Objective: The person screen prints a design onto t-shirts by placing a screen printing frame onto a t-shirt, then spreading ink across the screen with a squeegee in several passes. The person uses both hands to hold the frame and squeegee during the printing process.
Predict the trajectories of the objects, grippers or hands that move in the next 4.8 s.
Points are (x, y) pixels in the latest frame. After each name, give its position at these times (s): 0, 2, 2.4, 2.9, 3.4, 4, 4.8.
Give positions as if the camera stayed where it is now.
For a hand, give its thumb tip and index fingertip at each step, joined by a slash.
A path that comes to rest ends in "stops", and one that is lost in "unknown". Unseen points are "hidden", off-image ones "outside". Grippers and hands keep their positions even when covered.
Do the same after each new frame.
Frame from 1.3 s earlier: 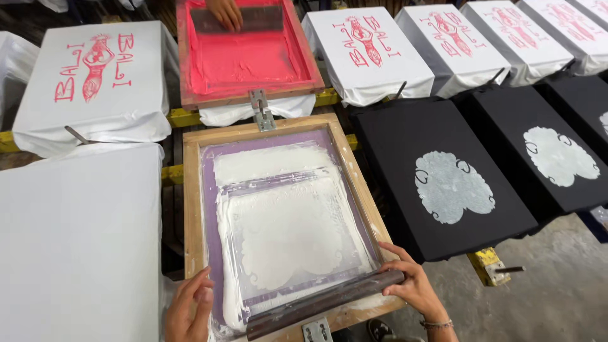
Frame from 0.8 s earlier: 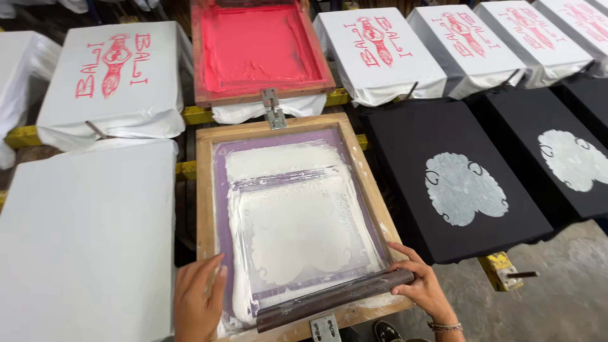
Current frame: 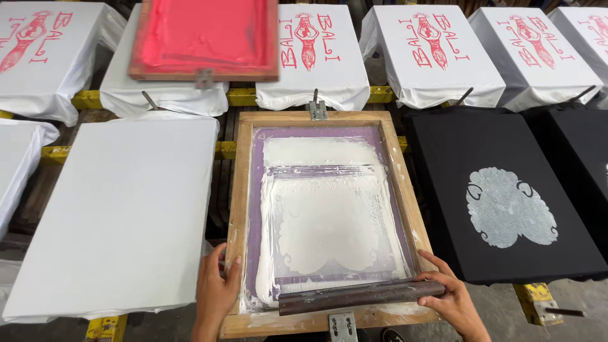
wooden screen printing frame with purple mesh and white ink: (328, 214) (307, 208) stops
dark brown squeegee: (361, 296) (343, 247) (312, 184) (326, 179) (395, 253) (296, 205) (333, 269)
left hand: (238, 259)/(224, 244) (299, 257)/(295, 244) (272, 195)/(267, 185) (287, 171)/(282, 162) (375, 220)/(393, 200) (264, 254)/(255, 246) (275, 274)/(268, 271)
right hand: (415, 300)/(412, 285) (388, 240)/(387, 227) (353, 188)/(358, 179) (363, 199)/(368, 191) (390, 315)/(409, 320) (325, 180)/(319, 171) (386, 275)/(391, 266)

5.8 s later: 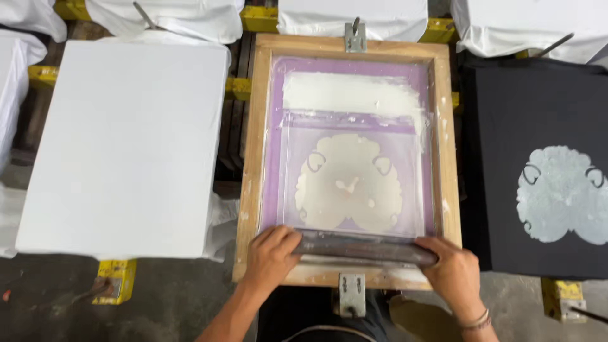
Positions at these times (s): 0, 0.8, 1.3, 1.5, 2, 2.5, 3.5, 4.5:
wooden screen printing frame with purple mesh and white ink: (351, 157) (344, 153) (345, 169) (344, 164) (338, 166) (338, 164) (341, 167) (343, 171)
dark brown squeegee: (356, 249) (359, 231) (356, 257) (354, 255) (351, 253) (351, 251) (346, 253) (345, 254)
left hand: (290, 249)/(296, 242) (249, 158)/(247, 167) (255, 183)/(240, 158) (311, 210)/(321, 193) (319, 224)/(330, 209) (336, 211)/(348, 199) (348, 198)/(356, 173) (362, 193)/(366, 171)
right hand: (425, 253)/(416, 241) (425, 248)/(421, 234) (426, 275)/(424, 257) (426, 275)/(424, 254) (421, 274)/(420, 252) (422, 270)/(421, 250) (416, 271)/(417, 251) (415, 273)/(416, 252)

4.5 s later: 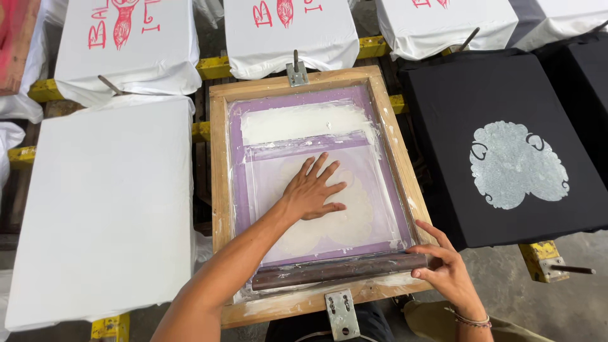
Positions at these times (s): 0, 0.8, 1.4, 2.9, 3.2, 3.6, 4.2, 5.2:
left hand: (344, 207)/(345, 185) (332, 197)/(331, 172) (334, 181)/(333, 158) (328, 202)/(327, 172) (322, 194)/(314, 164) (330, 206)/(326, 170) (318, 205)/(315, 184) (314, 198)/(308, 174)

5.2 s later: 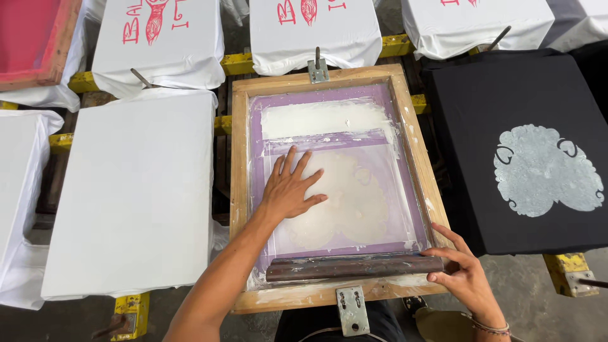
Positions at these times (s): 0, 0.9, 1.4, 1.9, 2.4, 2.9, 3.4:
wooden screen printing frame with purple mesh and white ink: (333, 182) (332, 178) (333, 178) (337, 178) (332, 173) (339, 170) (348, 173)
dark brown squeegee: (354, 268) (358, 263) (361, 263) (363, 259) (359, 221) (381, 253) (399, 244)
left hand: (326, 196)/(322, 171) (308, 211)/(306, 188) (310, 211)/(314, 186) (257, 209)/(240, 185) (255, 204)/(236, 182) (253, 210)/(237, 192) (269, 212)/(244, 187)
right hand: (424, 275)/(422, 257) (429, 271)/(426, 252) (432, 271)/(427, 252) (357, 256)/(334, 251) (339, 234)/(348, 227) (372, 256)/(360, 247) (465, 244)/(458, 233)

